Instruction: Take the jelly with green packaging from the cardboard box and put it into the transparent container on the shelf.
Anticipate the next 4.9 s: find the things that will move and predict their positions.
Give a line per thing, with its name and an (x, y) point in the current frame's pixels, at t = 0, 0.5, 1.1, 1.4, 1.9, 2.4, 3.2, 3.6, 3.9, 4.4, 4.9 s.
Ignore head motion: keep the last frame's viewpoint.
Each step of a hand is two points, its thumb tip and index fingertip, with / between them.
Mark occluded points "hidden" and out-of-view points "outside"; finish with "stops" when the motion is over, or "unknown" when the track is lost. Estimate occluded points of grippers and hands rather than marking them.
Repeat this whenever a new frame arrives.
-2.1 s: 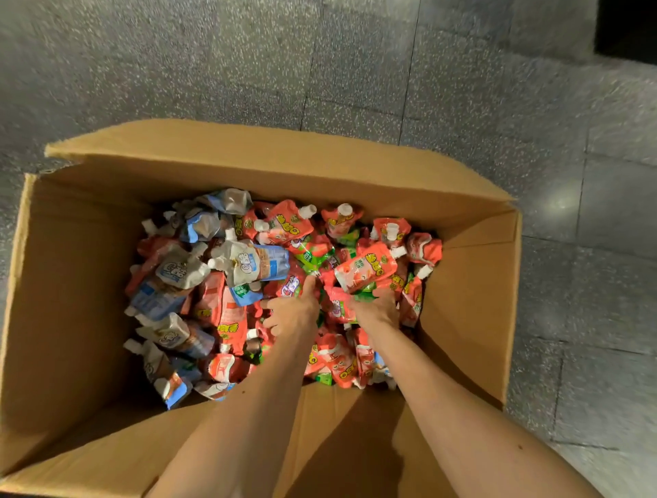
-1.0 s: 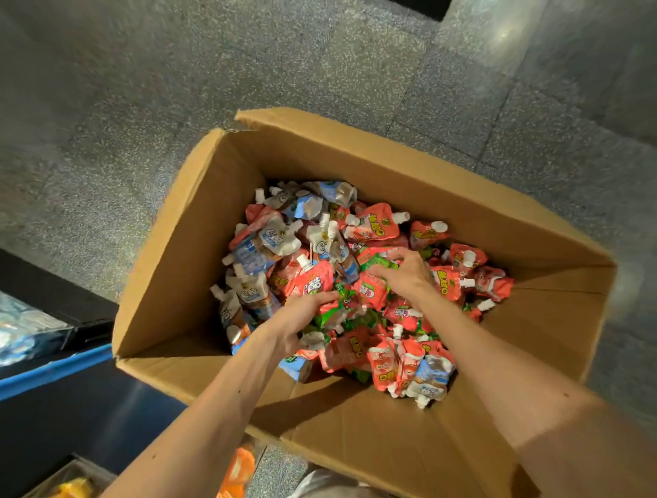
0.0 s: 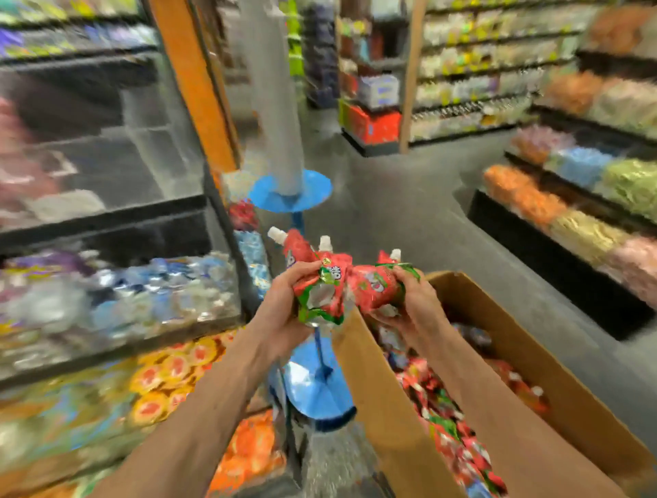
bunch of red and green jelly pouches: (342, 285) (37, 189) outside outside outside outside outside (81, 133) (101, 154) (114, 173) (124, 175)
left hand: (325, 267)/(345, 268) outside/(8, 165) outside outside outside outside outside (79, 135)/(62, 135) (93, 146)/(88, 149) (122, 158)/(105, 168) (106, 186)/(120, 164)
right hand: (389, 271)/(389, 267) (89, 146)/(122, 152) outside/(8, 83) (42, 87)/(34, 79) (75, 144)/(82, 135) (96, 176)/(92, 181) (33, 108)/(3, 98) (104, 138)/(105, 130) (120, 154)/(140, 154) (113, 152)/(127, 154) (129, 161)/(139, 159)

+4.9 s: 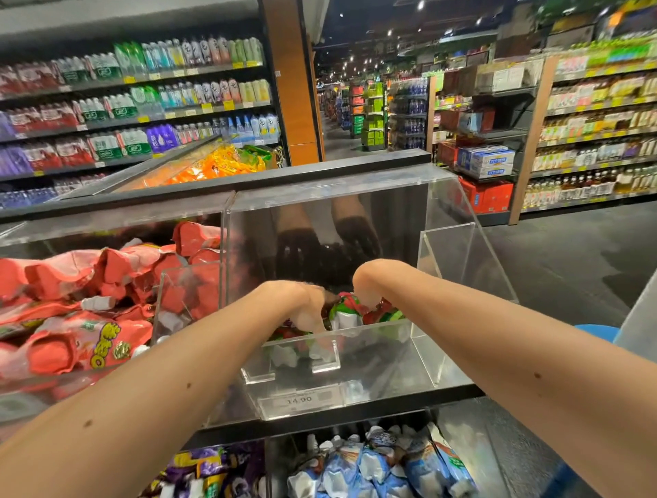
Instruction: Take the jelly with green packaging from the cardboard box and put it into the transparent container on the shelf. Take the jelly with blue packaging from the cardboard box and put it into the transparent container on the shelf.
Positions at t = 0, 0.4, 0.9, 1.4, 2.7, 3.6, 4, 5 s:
bunch of red and green jelly pouches: (344, 320) (343, 329) (340, 333) (332, 330) stops
left hand: (334, 347)/(332, 299) (332, 355)/(351, 310) (326, 351)/(347, 318) (366, 311)/(357, 317) outside outside outside outside
right hand: (361, 307)/(361, 296) (370, 315)/(359, 301) (372, 314)/(361, 301) (402, 336)/(388, 323) outside outside outside outside

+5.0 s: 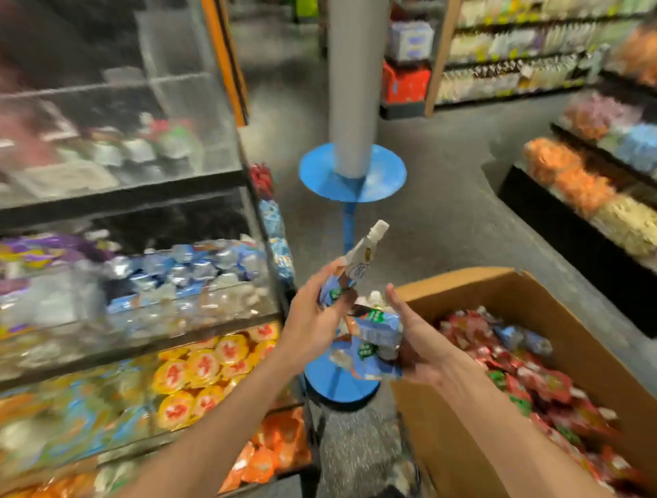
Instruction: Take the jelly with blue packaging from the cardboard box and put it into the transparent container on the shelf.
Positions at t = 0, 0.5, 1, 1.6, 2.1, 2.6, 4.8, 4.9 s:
blue and white jelly pouch: (349, 269) (142, 296) (80, 260) (123, 246) hidden hidden hidden hidden
bunch of blue and white jelly pouches: (372, 341) (190, 361) (174, 284) (184, 258) (170, 248) (172, 246) (214, 244) (207, 245)
left hand: (353, 294)/(356, 264) (155, 308)/(137, 299) (94, 272)/(79, 268) (135, 271)/(122, 248) (146, 242)/(127, 222) (178, 251)/(164, 214) (202, 243)/(200, 215) (198, 247)/(194, 216)
right hand: (374, 288)/(346, 328) (185, 359)/(180, 366) (170, 281)/(167, 289) (172, 248)/(181, 257) (158, 237)/(166, 247) (170, 227)/(179, 239) (228, 246)/(229, 228) (218, 243)/(217, 233)

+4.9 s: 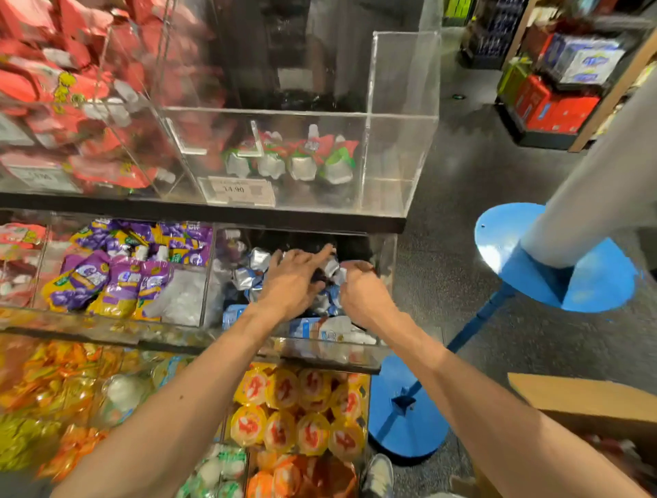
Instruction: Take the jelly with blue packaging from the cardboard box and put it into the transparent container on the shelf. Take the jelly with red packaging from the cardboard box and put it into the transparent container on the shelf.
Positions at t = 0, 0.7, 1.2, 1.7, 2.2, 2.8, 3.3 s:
left hand: (324, 279)/(328, 244) outside outside outside outside outside outside
right hand: (346, 282)/(345, 268) outside outside outside outside outside outside

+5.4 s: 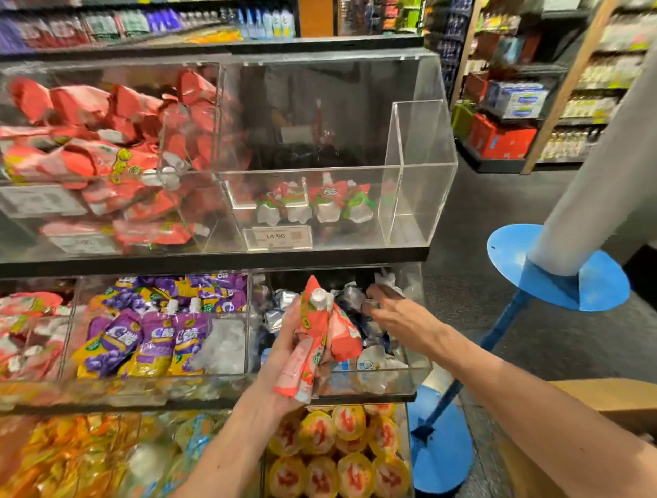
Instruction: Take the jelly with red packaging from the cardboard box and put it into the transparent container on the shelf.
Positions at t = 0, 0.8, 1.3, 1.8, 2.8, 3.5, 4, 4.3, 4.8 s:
bunch of red jelly pouches: (318, 337) (283, 350) outside outside outside outside outside outside outside
left hand: (305, 306)/(332, 331) (270, 331)/(299, 343) outside outside outside outside outside outside outside
right hand: (406, 342)/(372, 312) (291, 310)/(282, 343) outside outside outside outside outside outside/(14, 216) (5, 213)/(18, 220)

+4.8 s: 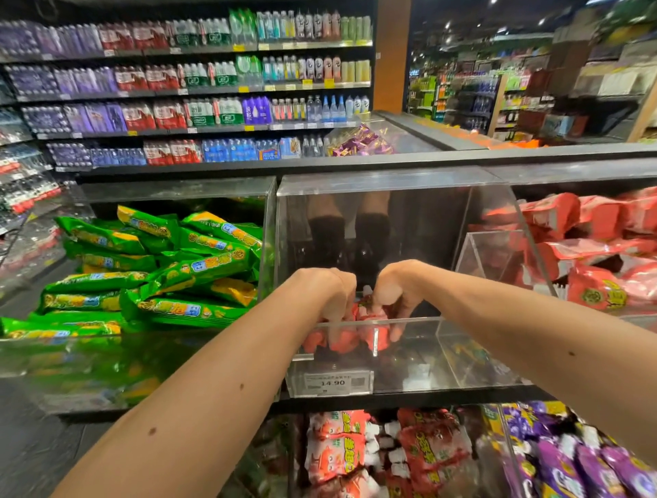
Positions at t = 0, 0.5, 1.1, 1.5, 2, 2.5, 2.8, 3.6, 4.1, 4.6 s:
left hand: (335, 330)/(344, 307) (353, 267)/(352, 266) outside unknown
right hand: (384, 320)/(379, 325) (369, 257)/(362, 257) outside unknown

